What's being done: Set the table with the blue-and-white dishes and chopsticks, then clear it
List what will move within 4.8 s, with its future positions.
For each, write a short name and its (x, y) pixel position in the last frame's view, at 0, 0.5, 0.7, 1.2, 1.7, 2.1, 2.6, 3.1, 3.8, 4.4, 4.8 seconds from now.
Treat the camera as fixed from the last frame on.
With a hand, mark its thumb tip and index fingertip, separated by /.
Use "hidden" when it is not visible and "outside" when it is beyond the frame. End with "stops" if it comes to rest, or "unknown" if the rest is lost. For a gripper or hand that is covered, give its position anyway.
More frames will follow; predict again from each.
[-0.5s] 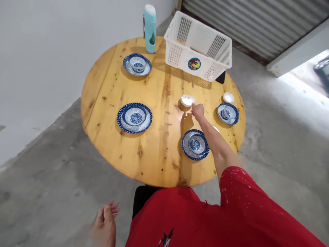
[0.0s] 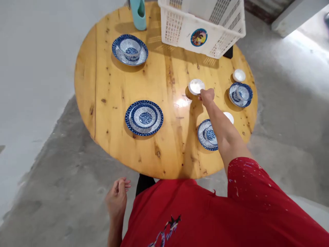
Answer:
small white saucer: (195, 93) (192, 101) (182, 117) (173, 130) (172, 132) stops
small white saucer with green motif: hidden (196, 87) (196, 87) (196, 87) (196, 87) (196, 87) (196, 87) (196, 86) (177, 135) (140, 169) (135, 169)
left hand: (122, 180)/(126, 179) (104, 154)/(109, 155) (110, 145)/(115, 146) (128, 146)/(132, 148) (131, 148)/(134, 150) (133, 149)/(137, 151) (133, 149)/(136, 151) (125, 149)/(128, 153) (132, 146)/(136, 151) (135, 168)/(138, 172) (130, 167)/(133, 171)

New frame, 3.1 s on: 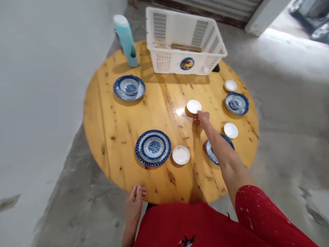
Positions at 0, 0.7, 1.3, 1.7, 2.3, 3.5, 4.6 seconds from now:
small white saucer with green motif: (194, 106) (189, 163) (162, 207) (158, 210) (119, 125) (133, 112) (131, 112)
left hand: (141, 185)/(143, 186) (148, 181)/(151, 184) (156, 206)/(159, 208) (152, 208)/(154, 209) (116, 126)/(119, 130) (130, 114)/(132, 117) (129, 116)/(132, 120)
right hand: (195, 111)/(195, 113) (195, 165)/(198, 172) (171, 201)/(173, 207) (169, 203)/(171, 210) (140, 187)/(140, 191) (125, 170)/(126, 175) (127, 173)/(127, 176)

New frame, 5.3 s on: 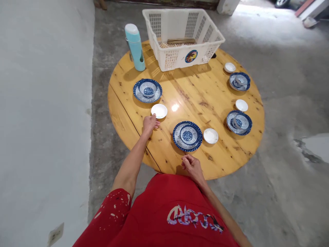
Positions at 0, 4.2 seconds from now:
small white saucer with green motif: (159, 111) (176, 91)
left hand: (156, 113)/(158, 120) (264, 51)/(264, 54)
right hand: (183, 158)/(182, 162) (258, 62)/(258, 63)

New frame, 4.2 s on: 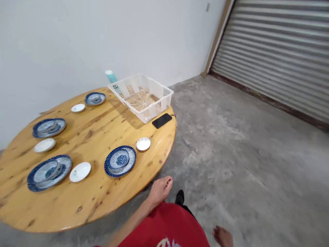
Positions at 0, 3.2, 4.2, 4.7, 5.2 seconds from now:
bundle of wooden chopsticks: (155, 98) (151, 100) (122, 116) (121, 117) (128, 136)
left hand: (172, 181)/(173, 186) (143, 158)/(145, 159) (123, 107)/(126, 111) (122, 108)/(126, 113) (132, 123)/(134, 127)
right hand: (219, 213)/(218, 216) (154, 102)/(155, 103) unknown

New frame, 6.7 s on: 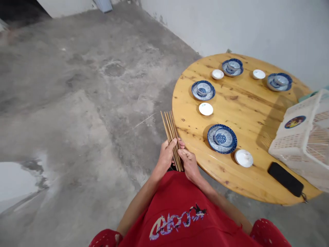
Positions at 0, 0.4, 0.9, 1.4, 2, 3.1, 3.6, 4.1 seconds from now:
bundle of wooden chopsticks: (172, 140) (174, 120) (158, 94) (165, 87) (183, 89) (227, 114) (224, 114) (217, 111)
pair of wooden chopsticks: hidden hidden (173, 105) (171, 105) (185, 105) (215, 134) (246, 159) (242, 157)
left hand: (177, 139)/(180, 141) (179, 119)/(180, 122) (164, 97)/(165, 101) (171, 89)/(172, 95) (190, 92)/(191, 97) (231, 122)/(229, 126) (230, 120)/(227, 123) (222, 117)/(220, 120)
right hand: (178, 151)/(177, 157) (179, 129)/(179, 137) (169, 114)/(165, 118) (165, 112)/(162, 115) (181, 115)/(176, 119) (215, 135)/(208, 136) (242, 162)/(239, 163) (241, 160)/(239, 163)

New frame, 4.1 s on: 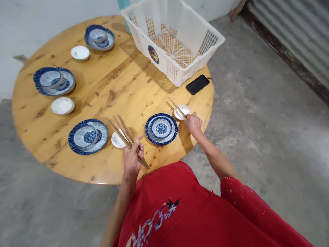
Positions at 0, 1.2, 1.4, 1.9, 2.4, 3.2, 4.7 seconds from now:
bundle of wooden chopsticks: (130, 142) (122, 152) (121, 151) (115, 160) (95, 162) (98, 163) (100, 164)
left hand: (140, 139)/(142, 137) (131, 147)/(135, 144) (123, 147)/(133, 144) (114, 153)/(121, 151) (94, 156)/(106, 151) (103, 160)/(111, 159) (106, 162)/(112, 162)
right hand: (185, 118)/(187, 118) (183, 115)/(185, 113) (166, 126)/(165, 126) (127, 164)/(133, 164) (101, 173)/(111, 174) (114, 157)/(119, 159) (116, 156)/(122, 159)

